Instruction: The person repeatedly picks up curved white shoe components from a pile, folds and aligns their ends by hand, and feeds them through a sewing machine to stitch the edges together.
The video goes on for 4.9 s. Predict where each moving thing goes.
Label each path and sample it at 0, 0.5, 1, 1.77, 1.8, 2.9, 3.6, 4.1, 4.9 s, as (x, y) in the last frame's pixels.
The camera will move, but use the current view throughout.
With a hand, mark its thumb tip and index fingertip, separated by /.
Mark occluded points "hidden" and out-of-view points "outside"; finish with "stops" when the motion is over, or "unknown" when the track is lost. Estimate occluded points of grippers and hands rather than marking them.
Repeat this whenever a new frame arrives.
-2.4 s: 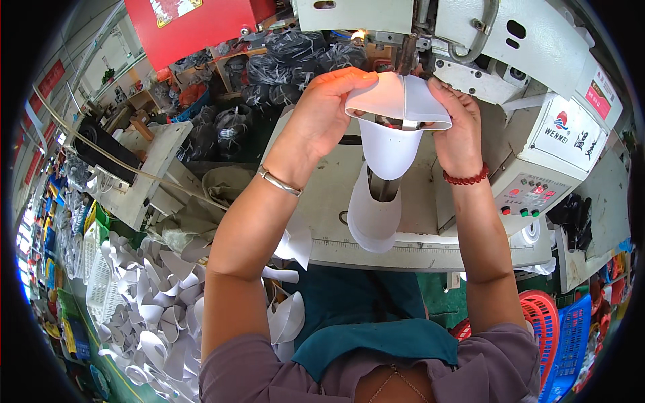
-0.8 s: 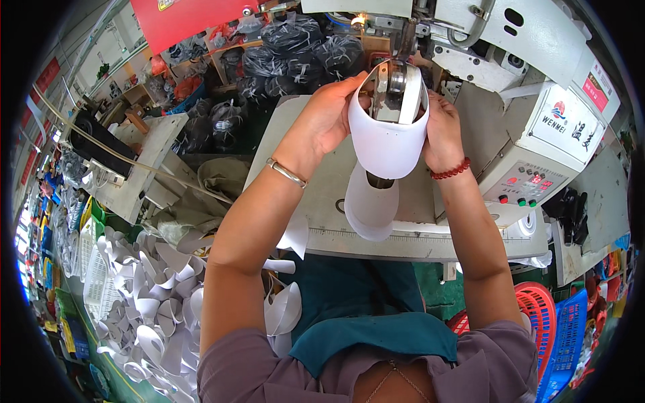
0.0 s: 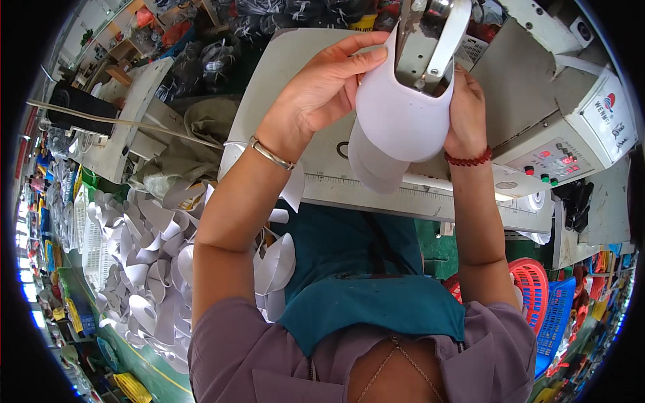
white shoe upper: (401, 119) (384, 142) (381, 151) stops
white shoe upper: (292, 186) (292, 186) (275, 176) (299, 207) (296, 211) (446, 44) (428, 53) (422, 61) (414, 78)
left hand: (379, 50)/(392, 41) (371, 100)/(370, 86) (261, 150)/(258, 133) (264, 160)/(255, 162) (260, 159)/(252, 161) outside outside outside outside/(390, 4)
right hand: (452, 64)/(429, 57) (426, 87)/(418, 89) (291, 185)/(290, 158) (335, 204)/(327, 185) (342, 212)/(334, 190) (507, 47)/(489, 43) (484, 19)/(472, 13) (480, 15)/(471, 19) (469, 29)/(445, 21)

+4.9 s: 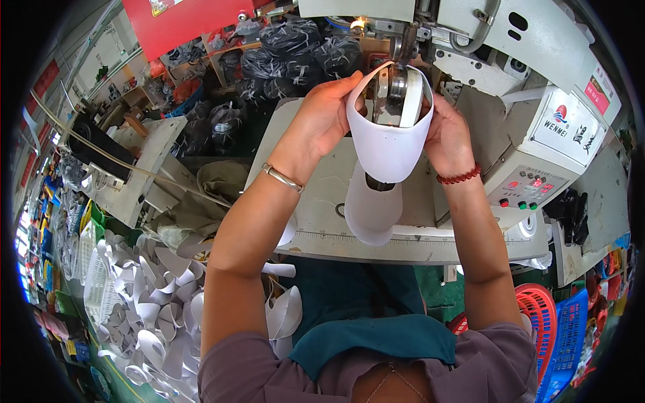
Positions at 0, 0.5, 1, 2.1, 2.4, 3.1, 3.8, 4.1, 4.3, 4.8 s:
white shoe upper: (388, 147) (390, 171) (376, 199) (372, 211) stops
white shoe upper: (288, 232) (288, 232) (288, 232) (345, 209) (350, 205) (393, 163) (391, 132) (388, 135) stops
left hand: (356, 74)/(369, 84) (365, 115)/(377, 118) (322, 160)/(318, 147) (358, 227)/(347, 158) (368, 217)/(358, 152) (383, 143)/(389, 140) (369, 55)/(379, 68) stops
right hand: (435, 91)/(415, 89) (419, 123)/(403, 123) (411, 158)/(408, 163) (365, 227)/(363, 192) (380, 214)/(385, 165) (444, 133)/(427, 140) (445, 84)/(434, 81) (442, 81)/(436, 84) (440, 81)/(438, 88) (440, 86)/(430, 84)

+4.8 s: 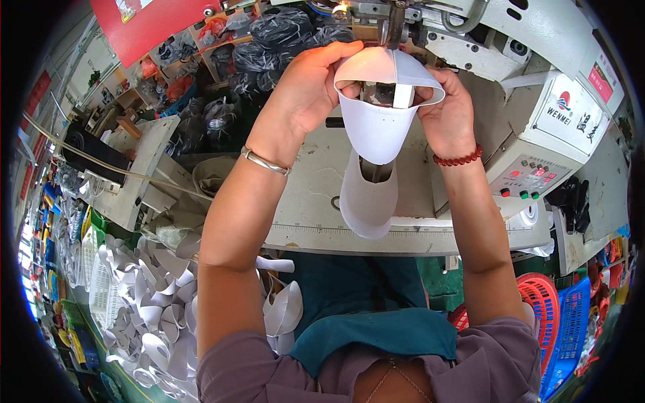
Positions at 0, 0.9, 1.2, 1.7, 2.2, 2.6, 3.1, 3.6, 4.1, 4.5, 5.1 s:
white shoe upper: (379, 129) (388, 147) (385, 175) (370, 201) stops
white shoe upper: hidden hidden hidden (237, 281) (238, 277) (264, 281) (333, 241) (347, 219) (377, 128) stops
left hand: (352, 40)/(369, 53) (358, 86)/(371, 96) (351, 110)/(362, 107) (265, 217)/(265, 214) (217, 271)/(213, 257) (232, 277)/(235, 273) (328, 272)/(332, 266) (331, 219)/(334, 198) (353, 83)/(366, 91) (360, 58)/(367, 69) (357, 42)/(370, 56)
right hand: (434, 71)/(423, 69) (422, 100)/(403, 102) (415, 128)/(402, 130) (413, 182)/(411, 180) (396, 226)/(398, 222) (387, 237)/(387, 232) (349, 224)/(338, 236) (365, 228)/(360, 211) (452, 98)/(432, 97) (444, 78)/(430, 78) (435, 66)/(427, 66)

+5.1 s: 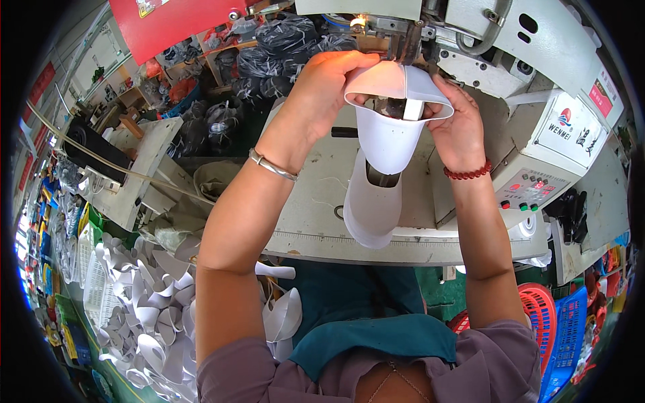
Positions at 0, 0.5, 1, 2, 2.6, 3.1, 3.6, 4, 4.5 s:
white shoe upper: (390, 139) (390, 141) (389, 148) (383, 183) (374, 192) stops
white shoe upper: (282, 314) (282, 314) (282, 314) (282, 314) (282, 314) (277, 318) (286, 315) (294, 320) (301, 311)
white shoe upper: hidden hidden hidden hidden (268, 283) (268, 283) (279, 287) (288, 295) (279, 290)
left hand: (369, 54)/(381, 69) (367, 54)/(382, 69) (366, 61)/(380, 73) (360, 161)/(365, 146) (274, 287)/(276, 269) (274, 283)/(278, 273) (277, 298)/(272, 294) (273, 297)/(272, 294) (265, 294)/(265, 294)
right hand: (443, 81)/(435, 80) (442, 79)/(434, 83) (433, 88)/(422, 87) (421, 142)/(413, 137) (413, 230)/(410, 223) (397, 252)/(394, 247) (308, 299)/(297, 281) (320, 299)/(311, 292) (341, 292)/(335, 293)

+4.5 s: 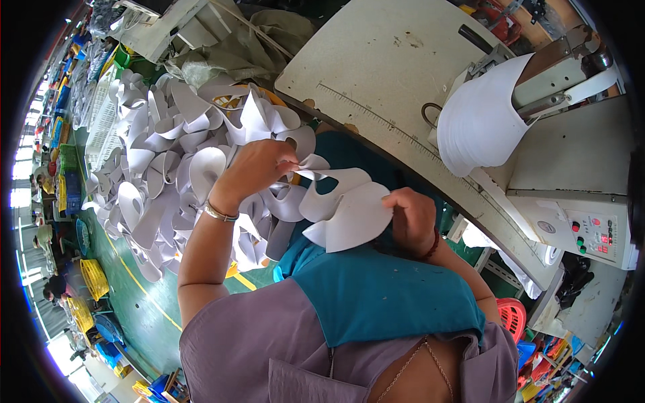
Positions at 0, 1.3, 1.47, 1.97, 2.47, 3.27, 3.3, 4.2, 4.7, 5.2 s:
white shoe upper: (350, 212) (508, 160) (557, 160) (586, 88) (571, 86) (555, 88) (555, 88) (514, 108) (493, 125) (493, 125)
white shoe upper: (314, 166) (348, 189) (348, 189) (348, 189) (348, 189) (348, 189) (348, 189) (348, 189) (348, 189) (325, 185)
left hand: (292, 165)/(292, 164) (489, 118)/(505, 134) (542, 148)/(558, 146) unknown
right hand: (388, 203)/(385, 201) (566, 189)/(535, 145) (569, 169)/(540, 149) (616, 105)/(611, 93) (611, 88)/(607, 82) (603, 88)/(594, 68) (603, 89)/(594, 68) (562, 96)/(542, 92) (491, 167)/(489, 164) (320, 177)/(323, 162)

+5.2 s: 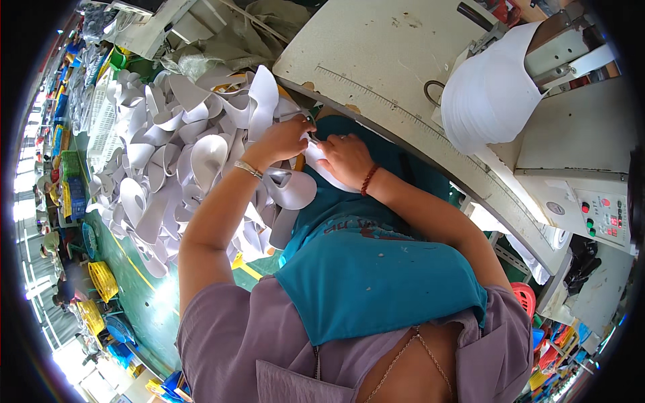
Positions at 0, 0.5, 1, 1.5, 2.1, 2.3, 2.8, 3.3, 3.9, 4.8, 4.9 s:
white shoe upper: (328, 169) (334, 166) (421, 136) (568, 171) (590, 63) (582, 60) (572, 60) (568, 63) (541, 65) (498, 86) (498, 86)
left hand: (305, 141)/(315, 130) (306, 138)/(308, 135) (378, 121)/(393, 122) (550, 160)/(573, 157) unknown
right hand: (322, 162)/(324, 147) (318, 183)/(310, 177) (429, 151)/(445, 116) (591, 162)/(609, 107) unknown

